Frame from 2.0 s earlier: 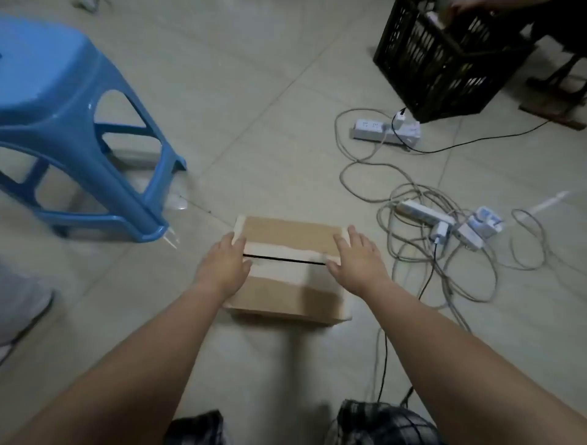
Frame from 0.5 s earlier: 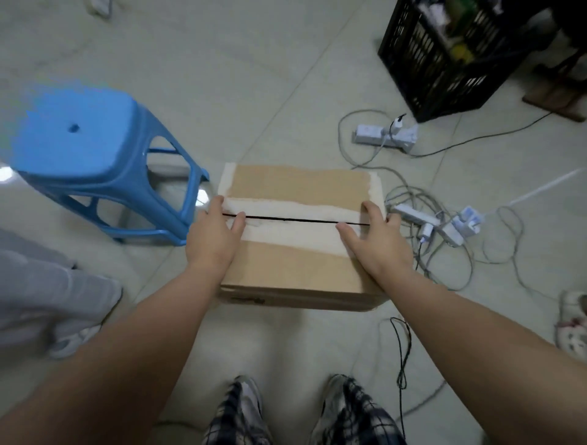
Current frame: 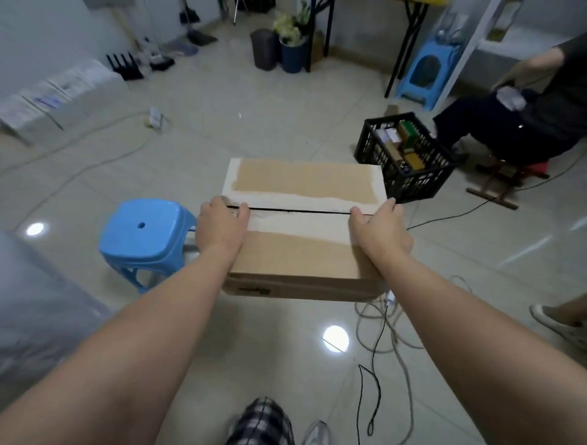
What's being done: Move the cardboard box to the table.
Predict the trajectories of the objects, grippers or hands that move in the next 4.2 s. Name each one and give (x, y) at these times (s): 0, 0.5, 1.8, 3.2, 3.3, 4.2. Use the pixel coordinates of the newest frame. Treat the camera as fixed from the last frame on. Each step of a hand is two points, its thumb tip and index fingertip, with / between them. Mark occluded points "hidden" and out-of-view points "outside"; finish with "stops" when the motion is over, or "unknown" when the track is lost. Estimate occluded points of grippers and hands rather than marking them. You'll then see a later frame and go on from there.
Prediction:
brown cardboard box with white-edged flaps: (304, 226) (283, 162) (286, 25) outside outside outside
left hand: (241, 201)/(225, 203) (233, 137)/(219, 139) (259, 7)/(252, 10) outside outside outside
right hand: (359, 205)/(397, 197) (327, 145)/(349, 151) (312, 16)/(324, 24) outside outside outside

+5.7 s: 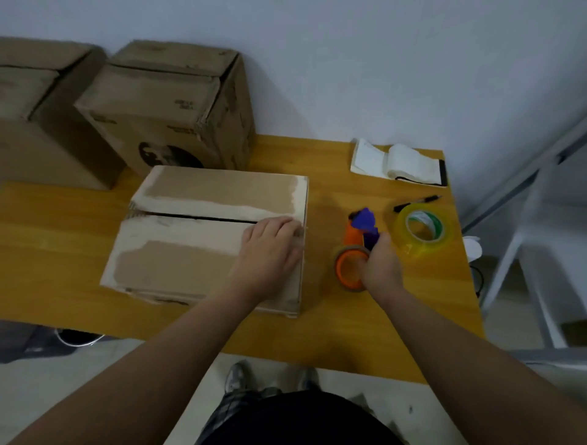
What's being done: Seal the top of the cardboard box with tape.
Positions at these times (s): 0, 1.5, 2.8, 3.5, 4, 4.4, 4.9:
blue and orange tape dispenser: (358, 250) (165, 200) (127, 199) (165, 205) (180, 213) (177, 213) (175, 212)
left hand: (300, 242)/(299, 220) (112, 178)/(121, 182) (97, 173)/(102, 174) (85, 191)/(92, 197) (126, 206)/(111, 212) (135, 211)/(118, 215) (149, 218)/(151, 204)
right hand: (365, 257)/(372, 242) (185, 199)/(167, 143) (134, 219)/(122, 167) (164, 219)/(161, 175) (176, 220)/(166, 185) (175, 219)/(165, 184) (170, 219)/(161, 184)

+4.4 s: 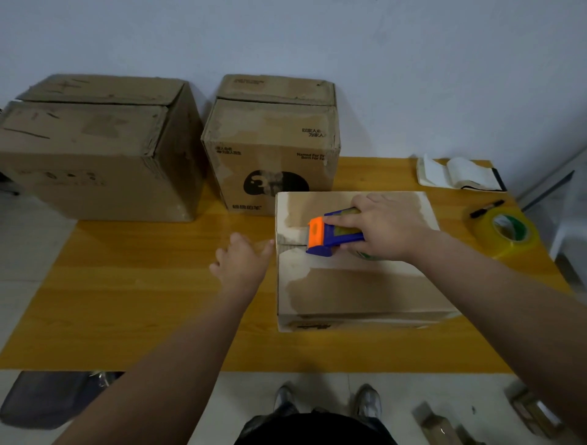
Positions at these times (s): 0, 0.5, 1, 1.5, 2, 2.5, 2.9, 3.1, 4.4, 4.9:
blue and orange tape dispenser: (341, 235) (342, 234) (347, 228) (425, 224) (422, 229) (426, 228) (505, 222) (501, 229) (468, 237) (510, 233)
left hand: (270, 238)/(247, 244) (303, 243)/(289, 229) (317, 271)/(303, 212) (317, 270)/(302, 212) (329, 261)/(300, 209) (387, 258)/(355, 208) (383, 262)/(352, 208) (384, 261)/(352, 208) (423, 258)/(382, 212) (421, 252)/(403, 210)
right hand: (338, 241)/(320, 208) (336, 241)/(319, 208) (338, 241)/(321, 204) (413, 238)/(391, 201) (408, 241)/(387, 207) (406, 241)/(385, 208) (490, 236)/(465, 200) (482, 241)/(458, 207) (437, 244)/(416, 212) (491, 246)/(467, 214)

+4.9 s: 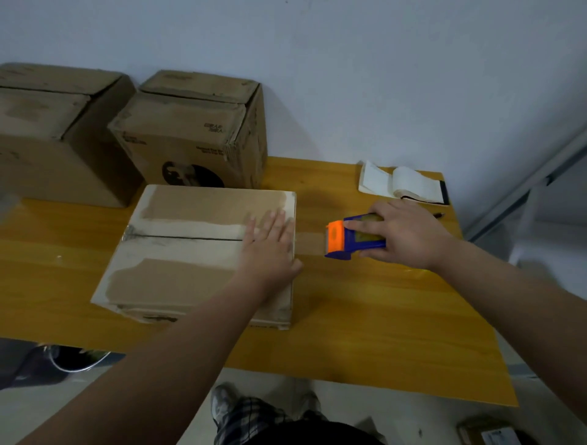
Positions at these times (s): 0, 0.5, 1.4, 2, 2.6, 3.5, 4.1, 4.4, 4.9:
brown cardboard box with white-edged flaps: (207, 252) (207, 252) (207, 252) (207, 252) (207, 252) (207, 252) (172, 258) (172, 261) (155, 268)
blue and orange tape dispenser: (361, 239) (357, 249) (362, 274) (335, 283) (336, 288) stops
left hand: (301, 253)/(289, 209) (299, 244)/(293, 213) (294, 244)/(287, 213) (294, 256)/(286, 223) (292, 258)/(281, 222) (264, 261)/(264, 230) (173, 250)/(171, 224) (142, 242)/(135, 219) (212, 266)/(200, 228)
right hand: (361, 252)/(345, 218) (356, 262)/(341, 229) (350, 273)/(356, 265) (329, 279)/(341, 284) (301, 251)/(319, 236) (285, 237)/(274, 248) (282, 234)/(277, 260) (284, 234)/(283, 262) (256, 269)/(274, 249)

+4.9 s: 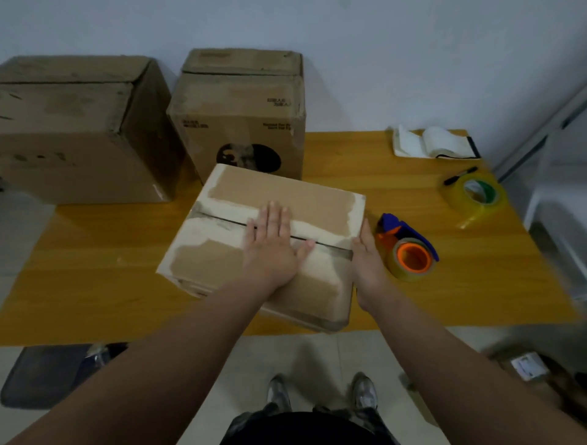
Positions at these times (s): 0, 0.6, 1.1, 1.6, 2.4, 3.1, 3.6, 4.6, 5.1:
brown cardboard box with white-edged flaps: (271, 243) (270, 244) (298, 262) (291, 278) (370, 213) (366, 197) stops
blue and orange tape dispenser: (407, 246) (402, 243) (412, 253) (383, 288) (419, 235) (420, 201) (430, 225) (398, 233) (392, 233)
left hand: (312, 236)/(283, 204) (363, 247)/(343, 209) (362, 301)/(373, 250) (301, 323)/(234, 298) (345, 258)/(333, 230) (387, 164)/(384, 199) (279, 207)/(281, 218) (293, 227)/(280, 240) (299, 232)/(291, 249)
right hand: (354, 233)/(362, 213) (411, 258)/(416, 224) (414, 252)/(417, 239) (380, 283)/(381, 266) (417, 232)/(416, 229) (413, 219)/(426, 157) (423, 237)/(407, 183) (390, 243)/(375, 200) (387, 240)/(372, 205)

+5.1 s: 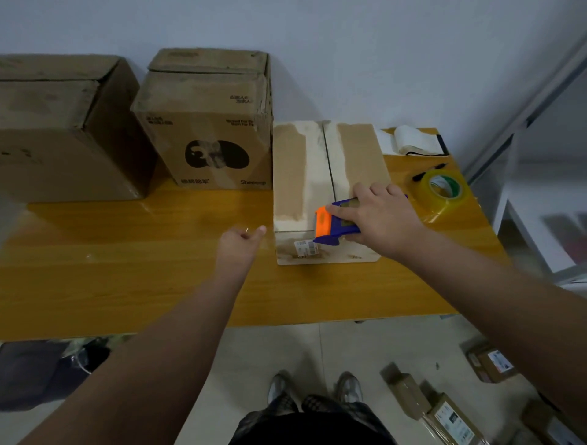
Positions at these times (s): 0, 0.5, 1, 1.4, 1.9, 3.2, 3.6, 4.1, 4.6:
blue and orange tape dispenser: (345, 223) (344, 221) (344, 222) (344, 221) (345, 220) (415, 214) (411, 221) (409, 220) (474, 216)
left hand: (261, 225)/(252, 241) (270, 225)/(268, 247) (257, 214)/(274, 218) (264, 230)/(265, 233) (285, 244)/(296, 198) (303, 263)/(298, 208) (303, 265)/(297, 208) (365, 251)/(365, 206) (371, 247)/(371, 204)
right hand: (341, 230)/(327, 196) (339, 229)/(325, 197) (339, 228)/(325, 196) (337, 228)/(323, 196) (339, 226)/(323, 194) (413, 229)/(389, 191) (404, 231)/(382, 197) (403, 231)/(379, 199) (474, 231)/(451, 193)

